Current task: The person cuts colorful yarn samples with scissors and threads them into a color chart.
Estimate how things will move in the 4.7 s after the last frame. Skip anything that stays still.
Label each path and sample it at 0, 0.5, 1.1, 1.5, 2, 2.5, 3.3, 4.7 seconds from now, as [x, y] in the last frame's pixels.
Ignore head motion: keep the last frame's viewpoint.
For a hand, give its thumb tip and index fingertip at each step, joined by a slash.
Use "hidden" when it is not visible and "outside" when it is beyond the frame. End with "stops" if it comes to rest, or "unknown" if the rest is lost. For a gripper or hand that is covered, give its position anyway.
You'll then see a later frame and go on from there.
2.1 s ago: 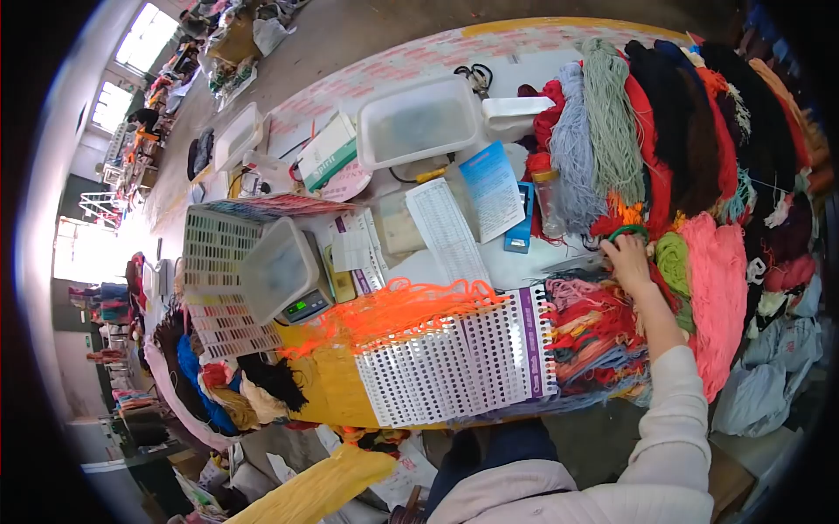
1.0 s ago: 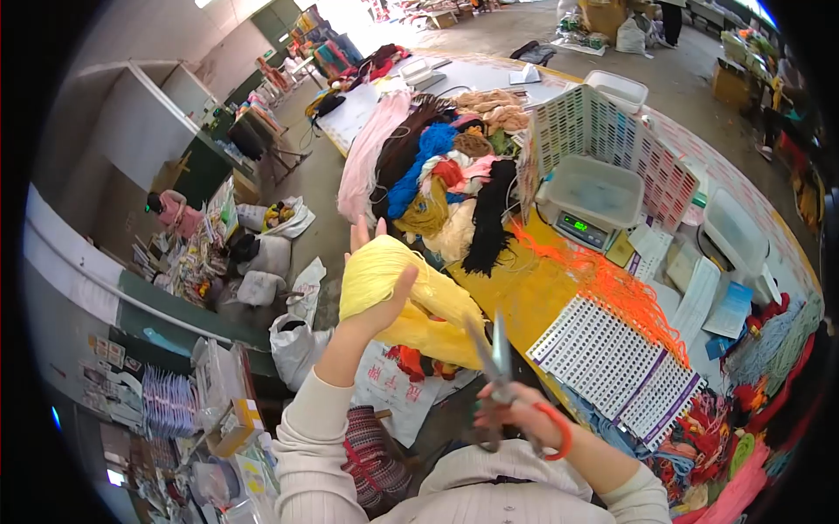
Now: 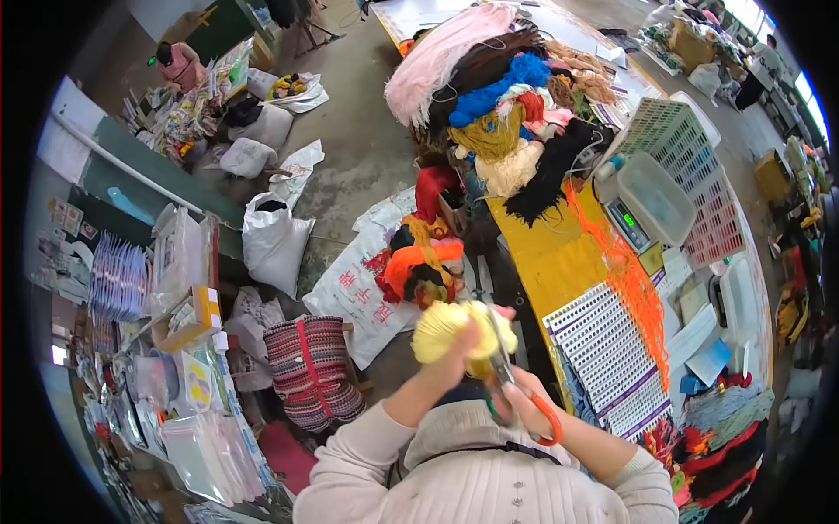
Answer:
large yellow yarn skein: [452, 333] [450, 324] [453, 332] [496, 300] [497, 314] [513, 339] [426, 316] [512, 311]
scissors with orange and green handles: [507, 377] [499, 363] [497, 358] [528, 385] [511, 369] [546, 385] [507, 390] [540, 391]
left hand: [468, 316]/[499, 307] [465, 318]/[484, 302] [469, 332]/[473, 318] [477, 284]/[480, 236] [475, 297]/[497, 294] [500, 320]/[510, 332] [357, 261]/[385, 218] [443, 258]/[481, 204]
right hand: [504, 387]/[494, 391] [493, 379]/[485, 387] [493, 366]/[485, 384] [531, 389]/[495, 387] [506, 379]/[480, 371] [541, 380]/[524, 393] [489, 403]/[496, 388] [520, 407]/[522, 379]

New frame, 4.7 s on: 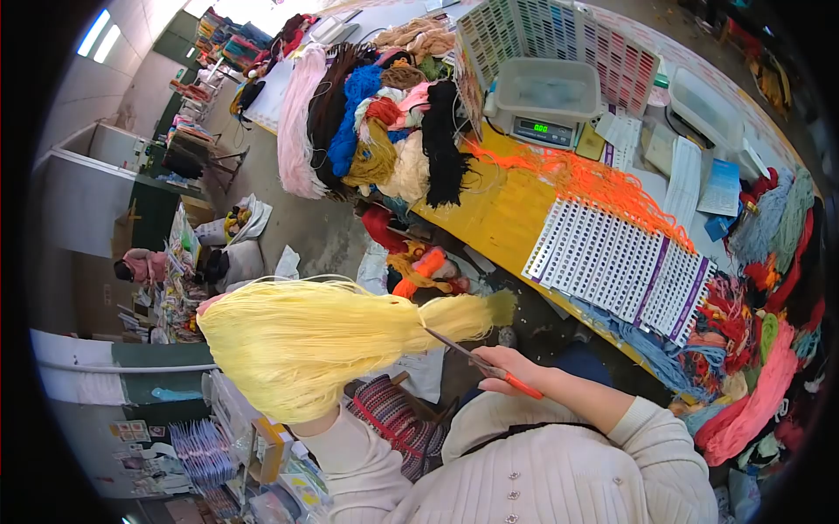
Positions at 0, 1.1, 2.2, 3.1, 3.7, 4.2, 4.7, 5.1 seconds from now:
large yellow yarn skein: [328, 341] [375, 339] [387, 352] [452, 319] [471, 241] [435, 267] [581, 213] [435, 203]
scissors with orange and green handles: [488, 365] [469, 356] [495, 367] [721, 309] [739, 270] hidden hidden hidden
left hand: [238, 344]/[238, 303] [320, 332]/[321, 329] [313, 332]/[310, 299] [364, 241]/[302, 176] [368, 104]/[351, 46] [359, 153]/[365, 97] [546, 154]/[563, 84] [505, 170]/[529, 99]
right hand: [477, 389]/[471, 361] [467, 378]/[472, 359] [487, 391]/[484, 362] [715, 312]/[721, 309] [727, 285]/[728, 276] [680, 283]/[678, 282] [741, 220]/[739, 206] [506, 255]/[456, 249]

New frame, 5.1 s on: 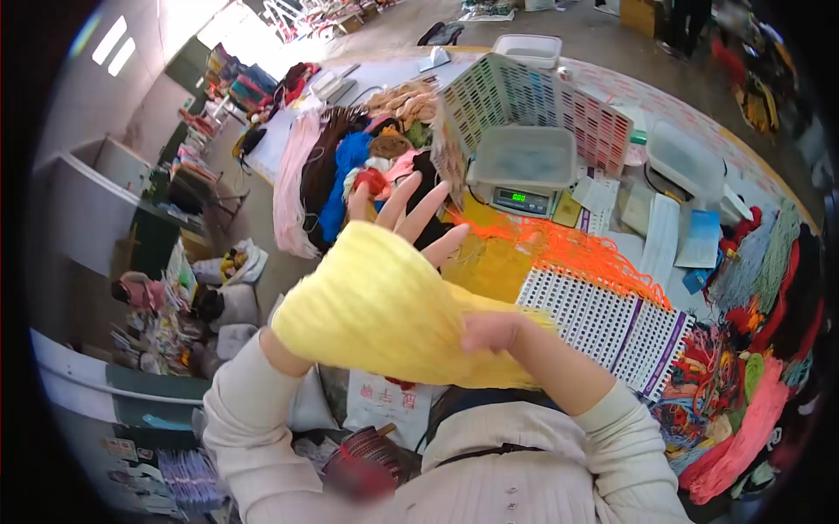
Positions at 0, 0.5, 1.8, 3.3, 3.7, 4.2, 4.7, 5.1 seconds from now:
large yellow yarn skein: [387, 314] [330, 260] [273, 236] [231, 221] [259, 212] [262, 236] [395, 310] [410, 328]
left hand: [440, 292]/[462, 230] [367, 236]/[369, 188] [225, 175]/[234, 155] [185, 155]/[196, 145] [203, 142]/[209, 141] [244, 197]/[270, 191] [406, 344]/[429, 290] [413, 324]/[453, 329]
right hand: [446, 353]/[411, 342] [458, 225]/[422, 237] [260, 373]/[252, 350] [363, 334]/[356, 325] [331, 271]/[322, 253] [480, 367]/[483, 360] [414, 342]/[418, 335] [434, 362]/[435, 348]

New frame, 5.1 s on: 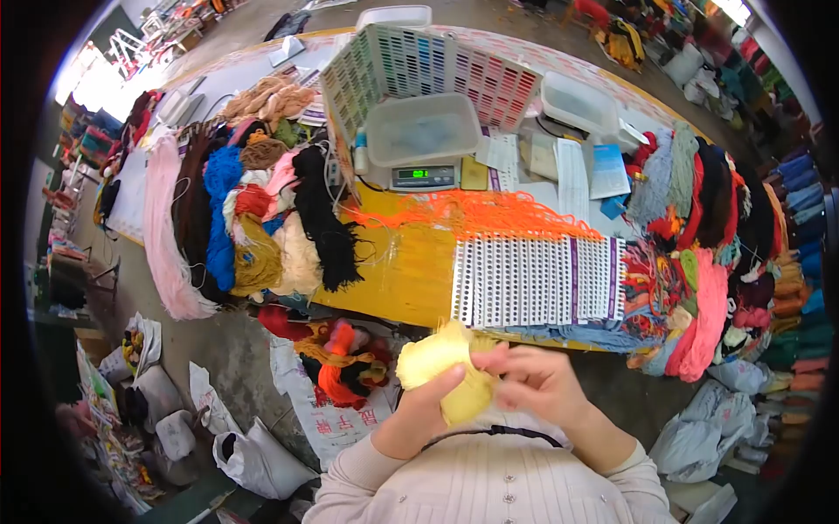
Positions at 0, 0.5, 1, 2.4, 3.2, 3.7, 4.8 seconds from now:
large yellow yarn skein: [443, 369] [480, 350] [494, 346] [486, 337] [463, 325] [388, 318] [426, 262]
thin bunch of yellow yarn strands: hidden hidden [531, 344] [532, 324] [506, 312] [588, 266] [524, 242]
left hand: [457, 364]/[490, 345] [520, 359]/[536, 343] [524, 349]/[542, 339] [509, 338]/[521, 321] [487, 318]/[505, 313] [272, 289]/[285, 279] [457, 256]/[455, 259]
right hand: [495, 390]/[483, 376] [536, 365]/[526, 357] [546, 361]/[538, 355] [528, 341]/[516, 335] [508, 329]/[501, 324] [667, 259]/[670, 264] [460, 266]/[465, 245]

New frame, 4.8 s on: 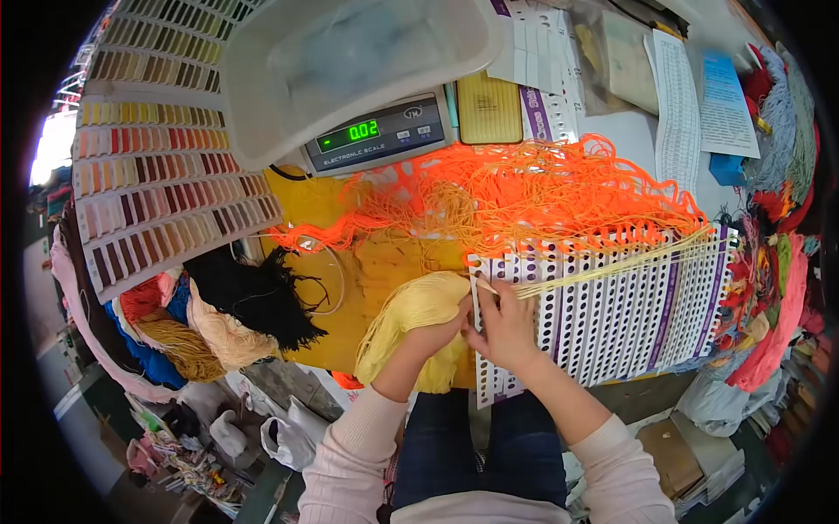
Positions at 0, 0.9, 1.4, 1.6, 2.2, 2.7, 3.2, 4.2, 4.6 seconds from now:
large yellow yarn skein: [413, 321] [410, 328] [367, 342] [256, 361] [357, 345] [414, 316] [420, 322] [416, 327] [288, 343]
thin bunch of yellow yarn strands: [603, 269] [584, 272] [454, 287] [314, 299] [299, 251] [315, 275] [321, 278] [331, 276] [353, 280]
left hand: [471, 300]/[468, 301] [440, 308]/[452, 306] [350, 309]/[361, 313] [193, 318]/[205, 309] [431, 309]/[438, 312] [471, 285]/[467, 283] [474, 290]/[472, 299] [459, 309]/[459, 291] [252, 300]/[268, 294]
right hand: [477, 320]/[485, 284] [484, 310]/[488, 289] [478, 303]/[485, 274] [476, 303]/[482, 269] [495, 301]/[499, 278] [477, 310]/[493, 269] [483, 313]/[493, 274] [487, 316]/[493, 276] [476, 308]/[485, 273]

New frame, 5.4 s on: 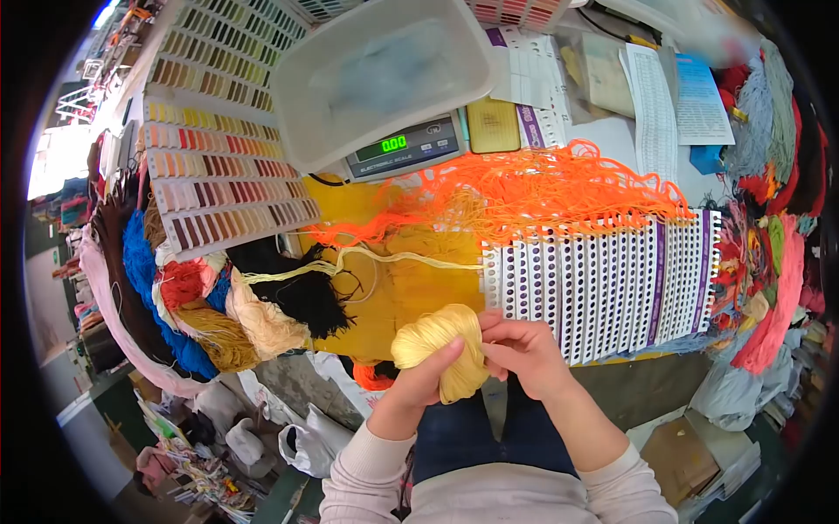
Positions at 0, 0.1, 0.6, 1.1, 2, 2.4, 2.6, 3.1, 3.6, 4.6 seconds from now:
large yellow yarn skein: [442, 347] [453, 347] [489, 343] [493, 343] [487, 340] [382, 367] [349, 365] [450, 299] [464, 295] [362, 327]
thin bunch of yellow yarn strands: hidden hidden hidden [541, 329] [538, 321] [604, 329] [690, 284] [610, 235] [605, 242] [424, 279]
white and purple punched thread card: [507, 292] [507, 292] [507, 292] [507, 292] [507, 292] [507, 292] [507, 292] [515, 303] [529, 309] [527, 311]
left hand: [453, 336]/[493, 319] [462, 336]/[501, 319] [518, 336]/[539, 324] [522, 330]/[539, 319] [513, 324]/[533, 314] [287, 346]/[296, 338] [314, 341]/[330, 335] [499, 278]/[496, 273] [504, 270]/[503, 274] [316, 291]/[325, 293]
right hand: [493, 340]/[486, 342] [506, 342]/[498, 343] [544, 339]/[532, 341] [555, 344]/[548, 340] [546, 340]/[540, 338] [742, 299]/[739, 293] [737, 290]/[732, 285] [518, 280]/[524, 265] [511, 301]/[513, 269] [503, 278]/[508, 254]

